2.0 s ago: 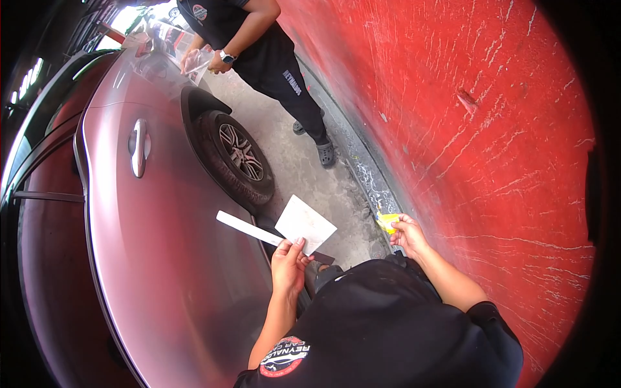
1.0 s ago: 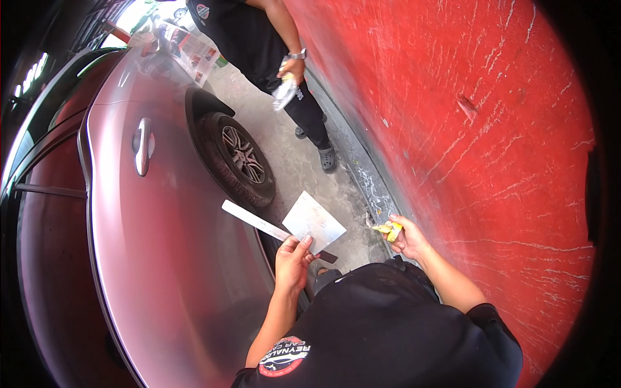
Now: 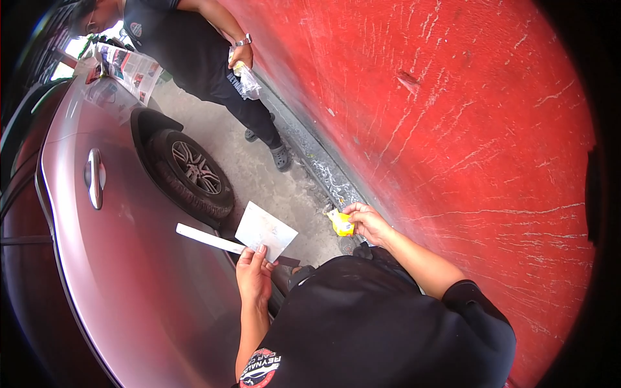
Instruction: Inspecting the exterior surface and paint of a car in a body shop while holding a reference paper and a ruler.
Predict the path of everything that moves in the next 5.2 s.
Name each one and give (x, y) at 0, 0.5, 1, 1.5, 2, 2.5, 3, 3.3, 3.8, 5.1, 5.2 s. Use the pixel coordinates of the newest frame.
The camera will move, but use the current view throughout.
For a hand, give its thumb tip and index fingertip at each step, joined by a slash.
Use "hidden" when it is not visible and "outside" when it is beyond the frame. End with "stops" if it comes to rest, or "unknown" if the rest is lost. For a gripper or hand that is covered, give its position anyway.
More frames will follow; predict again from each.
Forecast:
square metal sheet: (266, 231) (267, 232) (266, 234) (269, 227) (272, 224) (275, 221) (305, 221) (312, 231) (257, 227) (237, 227) (241, 226)
long metal ruler: (236, 247) (236, 249) (236, 251) (238, 243) (240, 241) (241, 236) (264, 224) (272, 217) (328, 185) (354, 192) (355, 192)
small yellow packet: (342, 224) (342, 227) (341, 241) (355, 251) hidden hidden hidden hidden (346, 214) (366, 215) (366, 215)
left hand: (262, 248)/(259, 246) (261, 248)/(261, 247) (261, 250)/(259, 250) (266, 243)/(266, 242) (269, 241)/(271, 240) (271, 238)/(273, 237) (298, 239)/(299, 235) (304, 246)/(306, 244) (256, 248)/(254, 241) (234, 243)/(232, 247) (238, 245)/(236, 248)
right hand: (349, 219)/(344, 214) (343, 229)/(338, 219) (337, 246)/(339, 235) (345, 242)/(356, 243) (340, 250)/(346, 255) (334, 250)/(341, 250) (308, 234)/(302, 230) (306, 232)/(300, 225) (335, 225)/(338, 220) (353, 224)/(358, 224) (354, 224)/(360, 225)

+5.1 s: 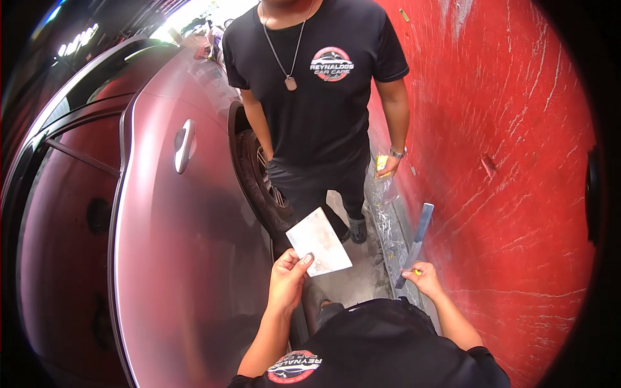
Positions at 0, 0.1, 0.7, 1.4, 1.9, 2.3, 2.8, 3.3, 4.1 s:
square metal sheet: (318, 242) (320, 243) (324, 248) (310, 244) (306, 241) (298, 230) (303, 242) (301, 240) (308, 244)
left hand: (310, 255)/(307, 258) (311, 258)/(308, 260) (313, 259)/(311, 258) (299, 260)/(297, 261) (296, 253)/(297, 254) (283, 238)/(286, 239) (291, 249)/(292, 251) (291, 253)/(292, 253) (293, 255)/(293, 253)

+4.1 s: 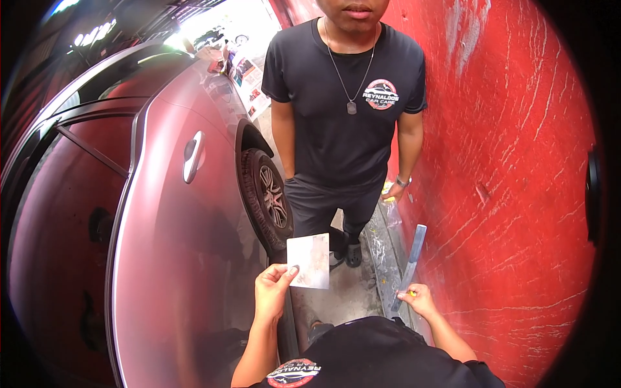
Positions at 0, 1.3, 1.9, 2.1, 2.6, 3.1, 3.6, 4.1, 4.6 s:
square metal sheet: (309, 261) (293, 251) (300, 254) (313, 269) (373, 369) (321, 265) (332, 273) (374, 316) (406, 370)
left hand: (293, 270)/(294, 268) (284, 266)/(282, 264) (288, 268)/(285, 268) (296, 287)/(289, 286) (309, 386)/(320, 371) (305, 278)/(300, 278) (321, 286)/(313, 285) (344, 326)/(338, 321) (357, 372)/(357, 367)

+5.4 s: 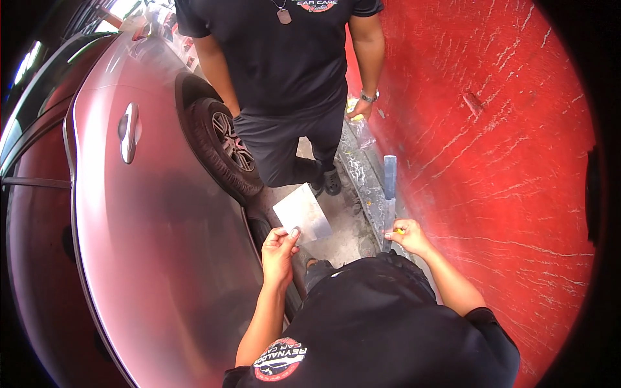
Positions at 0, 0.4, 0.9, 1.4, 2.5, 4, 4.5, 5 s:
square metal sheet: (302, 214) (306, 217) (305, 221) (296, 220) (298, 210) (278, 210) (282, 205) (276, 215)
long metal ruler: (389, 205) (388, 205) (387, 205) (368, 231) (369, 268) hidden (381, 307) (370, 225)
small yellow packet: (399, 231) (398, 233) (398, 234) hidden hidden hidden hidden (412, 214)
left hand: (295, 233)/(288, 233) (295, 235)/(289, 235) (294, 237)/(291, 238) (285, 234)/(282, 234) (291, 227)/(284, 224) (273, 229)/(265, 228) (276, 225)/(269, 224) (275, 232)/(266, 234)
right hand: (388, 236)/(401, 238) (387, 238)/(400, 239) (386, 238)/(400, 240) (375, 255)/(377, 251) (386, 253)/(380, 250) unknown

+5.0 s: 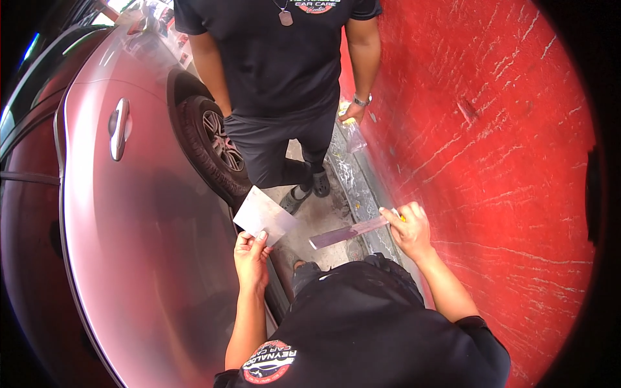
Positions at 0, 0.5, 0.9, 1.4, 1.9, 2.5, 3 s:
square metal sheet: (265, 216) (258, 216) (258, 214) (251, 217) (230, 267) (212, 371) outside
long metal ruler: (359, 229) (371, 244) (415, 282) (381, 244) (365, 225) (350, 230) (335, 253)
small yellow packet: (402, 218) (428, 205) (450, 208) hidden hidden hidden hidden
left hand: (263, 234)/(254, 236) (256, 232)/(249, 232) (252, 232)/(247, 231) (256, 236)/(247, 226) (242, 283)/(230, 272) (229, 381)/(212, 374) outside
right hand: (394, 224)/(384, 213) (415, 210)/(403, 193) (429, 212)/(423, 195) (404, 223)/(386, 212) (375, 241)/(383, 238) (374, 240)/(372, 236) (364, 261)/(361, 258)

